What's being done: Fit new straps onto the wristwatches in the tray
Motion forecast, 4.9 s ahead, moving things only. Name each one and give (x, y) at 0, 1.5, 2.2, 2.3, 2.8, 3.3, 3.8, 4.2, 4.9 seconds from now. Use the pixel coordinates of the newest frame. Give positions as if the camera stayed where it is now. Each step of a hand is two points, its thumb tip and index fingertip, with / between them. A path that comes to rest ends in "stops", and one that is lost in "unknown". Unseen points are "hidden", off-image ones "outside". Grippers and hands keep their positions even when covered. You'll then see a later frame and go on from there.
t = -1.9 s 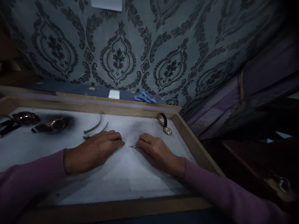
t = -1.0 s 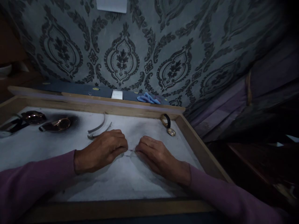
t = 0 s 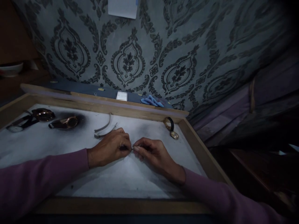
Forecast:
thin metal spring bar pin: (133, 148) (129, 148) (129, 146) (130, 147) (131, 144) (130, 142) (132, 142) (135, 136) (133, 138)
left hand: (130, 149)/(129, 156) (123, 142)/(128, 146) (123, 142)/(127, 146) (123, 142)/(127, 146) (122, 142)/(128, 146) (123, 142)/(128, 146) (122, 142)/(128, 145) (122, 147)/(126, 147) (127, 144)/(127, 150)
right hand: (133, 147)/(133, 150) (130, 148)/(131, 152) (129, 146)/(131, 152) (129, 142)/(132, 149) (131, 137)/(134, 143) (131, 143)/(132, 148) (131, 138)/(134, 145) (130, 132)/(135, 139) (131, 135)/(134, 139)

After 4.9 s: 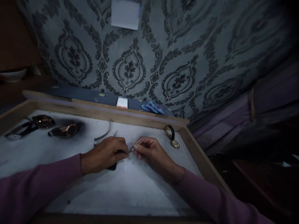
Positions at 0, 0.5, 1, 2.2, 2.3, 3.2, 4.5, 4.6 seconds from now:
black square smartwatch body: (113, 167) (113, 167) (112, 163) (113, 151) (117, 147) (128, 140) (130, 144) (130, 146)
grey watch strap half with buckle: (114, 136) (114, 136) (114, 136) (114, 136) (110, 137) (112, 133) (106, 139) (107, 139)
left hand: (127, 154)/(127, 160) (124, 146)/(127, 149) (108, 167)/(112, 157) (112, 155)/(112, 148) (105, 138)/(106, 133) (103, 142)/(105, 143) (102, 153)/(105, 142) (102, 150)/(106, 138)
right hand: (131, 145)/(135, 149) (133, 149)/(131, 152) (134, 147)/(132, 149) (113, 150)/(115, 153) (115, 145)/(118, 149) (126, 131)/(123, 129) (129, 132)/(127, 138) (128, 133)/(129, 137)

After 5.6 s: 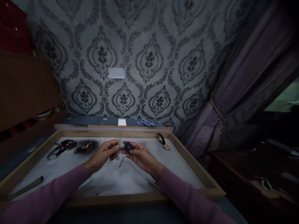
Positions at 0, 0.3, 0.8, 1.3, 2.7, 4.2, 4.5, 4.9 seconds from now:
grey watch strap half with buckle: (119, 147) (117, 146) (117, 146) (120, 147) (119, 148) (122, 151) stops
left hand: (123, 145)/(120, 151) (121, 143)/(118, 149) (120, 143)/(118, 150) (121, 144)/(121, 151) (122, 144)/(120, 151) (123, 147)/(121, 155) (123, 148)/(121, 156) (124, 151)/(124, 156)
right hand: (128, 152)/(124, 143) (127, 150)/(122, 144) (128, 147)/(124, 144) (128, 144)/(126, 140) (129, 142)/(126, 140) (126, 143)/(124, 148) (125, 143)/(123, 147) (125, 144)/(124, 150)

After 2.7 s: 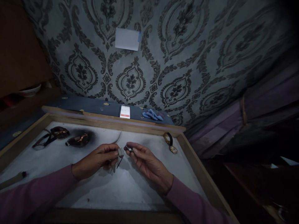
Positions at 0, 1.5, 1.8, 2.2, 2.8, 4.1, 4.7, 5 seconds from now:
black square smartwatch body: (129, 149) (127, 157) (127, 156) (128, 159) (131, 160) (130, 156) (128, 158) (128, 158)
grey watch strap half with buckle: (119, 154) (121, 156) (122, 157) (122, 159) (120, 163) (124, 159) stops
left hand: (123, 152)/(118, 157) (123, 155)/(120, 163) (124, 157)/(120, 164) (124, 160)/(123, 164) (123, 156)/(121, 164) (125, 159)/(121, 168) (125, 159)/(120, 169) (126, 159)/(119, 170)
right hand: (132, 150)/(128, 143) (127, 150)/(125, 153) (127, 149)/(124, 152) (127, 151)/(125, 155) (128, 148)/(126, 154) (129, 149)/(129, 152) (127, 151)/(126, 154) (127, 151)/(125, 153)

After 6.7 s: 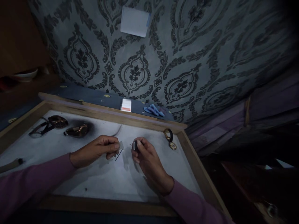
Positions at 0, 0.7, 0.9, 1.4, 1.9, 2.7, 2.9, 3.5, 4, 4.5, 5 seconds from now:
black square smartwatch body: (135, 146) (127, 147) (129, 148) (130, 150) (131, 151) (130, 153) (130, 154) (133, 154) (127, 153) (130, 153) (133, 149)
grey watch strap half with buckle: (120, 147) (118, 146) (119, 148) (120, 150) (122, 153) (124, 155) (124, 156) (127, 156) (114, 154) (131, 140) (136, 136)
left hand: (123, 146)/(116, 157) (121, 144)/(116, 153) (122, 146)/(115, 156) (123, 149)/(115, 158) (124, 152)/(116, 161) (126, 154)/(119, 164) (127, 156)/(122, 167) (129, 157)/(124, 167) (123, 143)/(120, 153) (109, 133)/(106, 136) (106, 133)/(108, 136)
right hand: (135, 141)/(136, 144) (128, 146)/(124, 147) (133, 139)/(126, 156) (131, 139)/(128, 157) (130, 143)/(132, 152) (128, 140)/(127, 150) (131, 140)/(127, 152) (130, 138)/(127, 149) (123, 153)/(119, 148) (128, 142)/(123, 148) (131, 144)/(129, 142)

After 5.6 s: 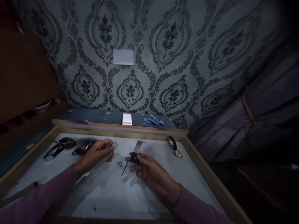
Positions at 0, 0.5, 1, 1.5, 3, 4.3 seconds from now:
black square smartwatch body: (135, 158) (133, 157) (131, 156) (128, 156) (132, 164) (132, 166)
grey watch strap half with buckle: (138, 146) (137, 144) (139, 149) (134, 152) (131, 191) (126, 178)
plain grey watch strap half: (113, 148) (115, 153) (113, 158) (117, 154) (124, 164) (117, 173)
left hand: (117, 147)/(113, 148) (121, 149)/(118, 157) (122, 150)/(120, 162) (124, 153)/(119, 162) (126, 159)/(122, 169) (130, 164)/(126, 174)
right hand: (134, 154)/(131, 154) (133, 153)/(129, 153) (132, 156)/(131, 152) (130, 163)/(127, 152) (131, 150)/(129, 163) (131, 155)/(132, 168)

